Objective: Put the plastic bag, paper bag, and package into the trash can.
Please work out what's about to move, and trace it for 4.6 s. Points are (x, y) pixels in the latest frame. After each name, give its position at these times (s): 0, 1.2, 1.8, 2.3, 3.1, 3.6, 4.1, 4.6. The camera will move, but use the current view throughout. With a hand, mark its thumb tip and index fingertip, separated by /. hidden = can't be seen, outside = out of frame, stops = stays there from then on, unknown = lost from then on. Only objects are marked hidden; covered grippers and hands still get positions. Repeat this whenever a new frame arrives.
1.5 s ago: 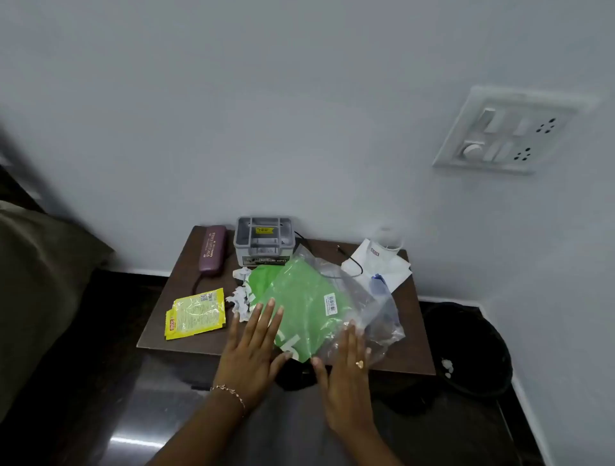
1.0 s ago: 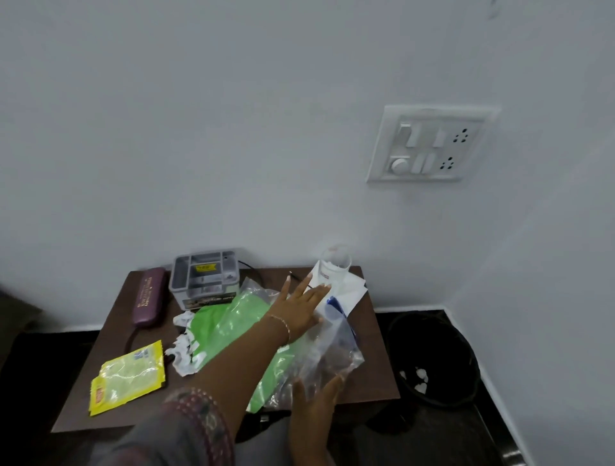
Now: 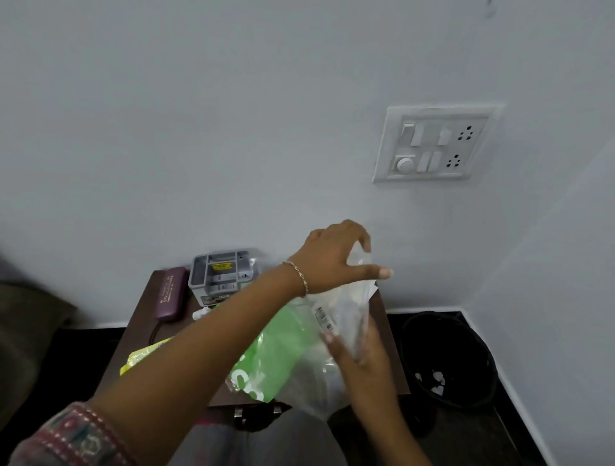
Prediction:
clear plastic bag: (317, 346) (453, 410) (440, 373) (440, 373) (440, 373) (440, 373) hidden hidden
green paper bag: (271, 354) (271, 354) (271, 354) (271, 354) (254, 341) (270, 340) (445, 332) (461, 381)
left hand: (392, 272)/(372, 253) (431, 352)/(423, 349) (404, 340)/(404, 327) (347, 352)/(348, 337) (227, 365)/(225, 361) (242, 355)/(240, 347) (402, 340)/(399, 326) (378, 365)/(378, 349)
right hand: (322, 333)/(349, 295) (508, 392)/(519, 382) (479, 386)/(497, 398) (446, 392)/(450, 393) (294, 332)/(304, 319) (329, 339)/(327, 330) (486, 379)/(493, 374) (468, 420)/(467, 419)

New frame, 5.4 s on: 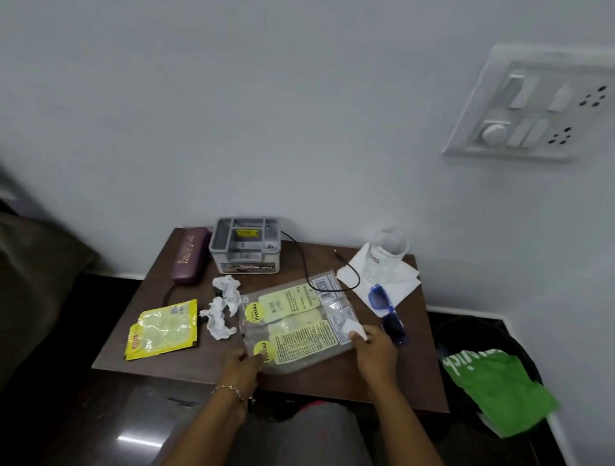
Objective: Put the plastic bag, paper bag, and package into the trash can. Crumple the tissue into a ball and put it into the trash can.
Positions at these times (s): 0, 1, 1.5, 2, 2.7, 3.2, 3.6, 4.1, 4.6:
clear package with yellow labels: (298, 322) (500, 357) (474, 354) stops
yellow packet: (162, 330) (162, 330) (162, 330) (162, 330) (169, 331) (299, 307) (499, 348) (479, 354) (479, 354)
left hand: (266, 356)/(266, 353) (440, 357)/(437, 340) (396, 383)/(404, 365) (198, 359)/(198, 344) (135, 348)/(129, 344) (265, 313)/(266, 307) (464, 341)/(465, 327) (402, 368)/(411, 361) (206, 330)/(210, 319)
right hand: (353, 333)/(355, 329) (563, 428)/(571, 423) (500, 436)/(498, 434) (433, 372)/(437, 367) (183, 339)/(183, 343) (328, 333)/(324, 336) (516, 388)/(514, 386) (485, 401)/(482, 396) (268, 345)/(265, 332)

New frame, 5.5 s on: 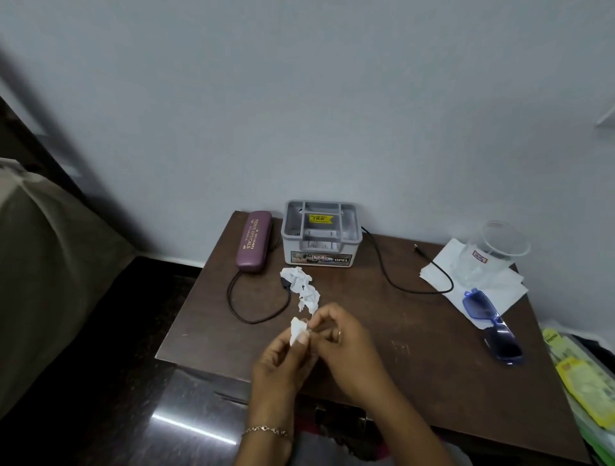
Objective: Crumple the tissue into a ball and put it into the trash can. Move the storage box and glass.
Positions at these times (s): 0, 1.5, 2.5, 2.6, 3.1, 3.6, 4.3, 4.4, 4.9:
crumpled white tissue: (299, 331) (371, 329) outside (614, 387) (580, 389) stops
crumpled white tissue: (302, 286) (380, 343) outside outside outside stops
grey storage box: (321, 233) (321, 233) (321, 233) (321, 233) (321, 233) (321, 233) (318, 232) (318, 232) (339, 270)
left hand: (306, 334)/(312, 325) (395, 342)/(391, 325) outside outside outside/(596, 401) (550, 358)/(529, 324) (282, 224)/(278, 223) (286, 225)/(289, 226) (303, 266)/(306, 258)
right hand: (309, 335)/(307, 329) (395, 347)/(389, 324) outside outside outside (599, 363)/(603, 354) (364, 236)/(369, 232) (362, 235)/(356, 234) (384, 287)/(373, 278)

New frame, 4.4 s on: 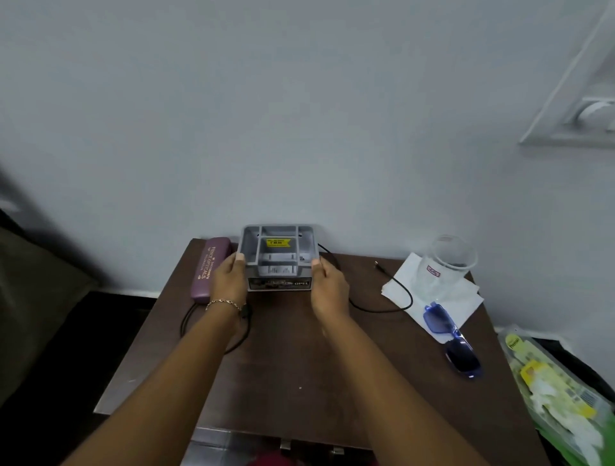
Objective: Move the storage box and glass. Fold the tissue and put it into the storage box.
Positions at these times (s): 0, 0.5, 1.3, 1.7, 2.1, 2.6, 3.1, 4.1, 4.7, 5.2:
grey storage box: (279, 257) (298, 295) (250, 321) (246, 318) stops
clear drinking glass: (444, 267) (444, 267) (444, 267) (444, 267) (447, 257) (436, 237) (295, 247) (285, 251) stops
blue sunglasses: (453, 339) (453, 339) (453, 339) (453, 339) (453, 339) (453, 339) (453, 339) (450, 337) (416, 336) (331, 301)
left hand: (240, 253)/(246, 253) (256, 295)/(261, 286) (199, 328)/(212, 323) (296, 307)/(286, 276) (473, 272)/(437, 236) (459, 253)/(430, 212) (310, 250)/(288, 220) (424, 307)/(424, 295) (383, 308)/(394, 290) (322, 307)/(299, 281)
right hand: (319, 258)/(314, 257) (340, 311)/(332, 301) (293, 340)/(290, 326) (406, 321)/(415, 304) (442, 283)/(462, 270) (433, 261)/(440, 235) (299, 256)/(305, 238) (472, 372)/(477, 357) (444, 373)/(444, 358) (361, 312)/(356, 304)

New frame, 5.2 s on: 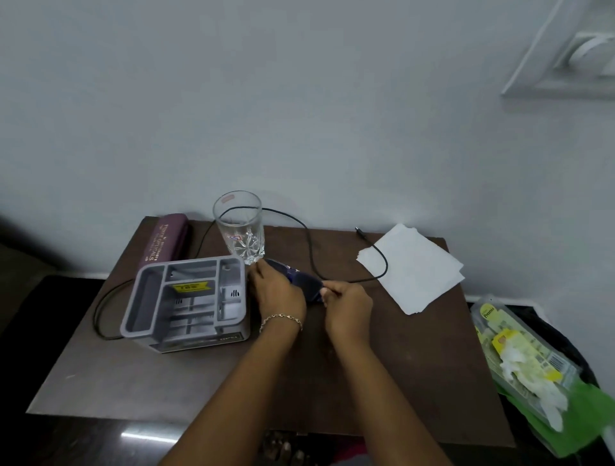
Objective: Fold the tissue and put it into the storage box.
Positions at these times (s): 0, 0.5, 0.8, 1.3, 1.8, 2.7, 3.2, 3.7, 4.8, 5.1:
blue sunglasses: (296, 280) (282, 286) stops
stack of white tissues: (411, 267) (408, 262) (417, 269) (395, 354) (345, 380) (366, 366) (375, 459) stops
black cable: (308, 235) (308, 235) (308, 235) (308, 235) (313, 242) (327, 248) stops
left hand: (285, 287)/(260, 259) (385, 312)/(393, 282) (424, 323)/(415, 287) (379, 415)/(381, 368) outside/(330, 419) (336, 438)/(347, 388) (350, 384)/(358, 342) (348, 386)/(358, 342) (333, 330)/(339, 322) (318, 327)/(327, 323)
right hand: (327, 290)/(323, 281) (417, 273)/(415, 267) (431, 297)/(428, 288) (381, 395)/(389, 375) (357, 324)/(359, 296) (409, 334)/(408, 323) (389, 319)/(388, 315) (387, 324)/(387, 324) (395, 335)/(400, 298) (381, 347)/(374, 335)

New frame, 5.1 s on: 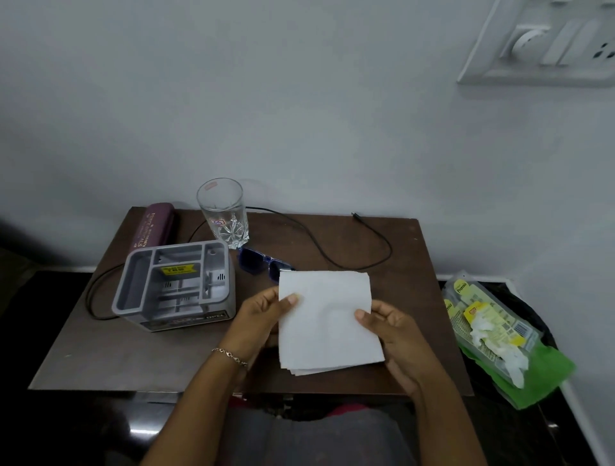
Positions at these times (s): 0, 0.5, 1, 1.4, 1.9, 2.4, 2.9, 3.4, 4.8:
white tissue sheet: (328, 319) (329, 323) (320, 294) (311, 289) (309, 277) (319, 292) (297, 318) (276, 305) (175, 227)
left hand: (297, 299)/(305, 295) (298, 317)/(289, 273) (322, 303)/(289, 252) (314, 298)/(283, 251) (318, 296)/(283, 246) (295, 265)/(285, 246) (287, 283)/(296, 285) (265, 268)/(273, 269) (155, 233)/(154, 228)
right hand: (354, 313)/(349, 305) (358, 312)/(362, 279) (333, 290)/(341, 255) (319, 290)/(323, 262) (320, 288)/(318, 262) (338, 277)/(349, 261) (300, 309)/(301, 305) (277, 357)/(283, 326) (171, 240)/(183, 229)

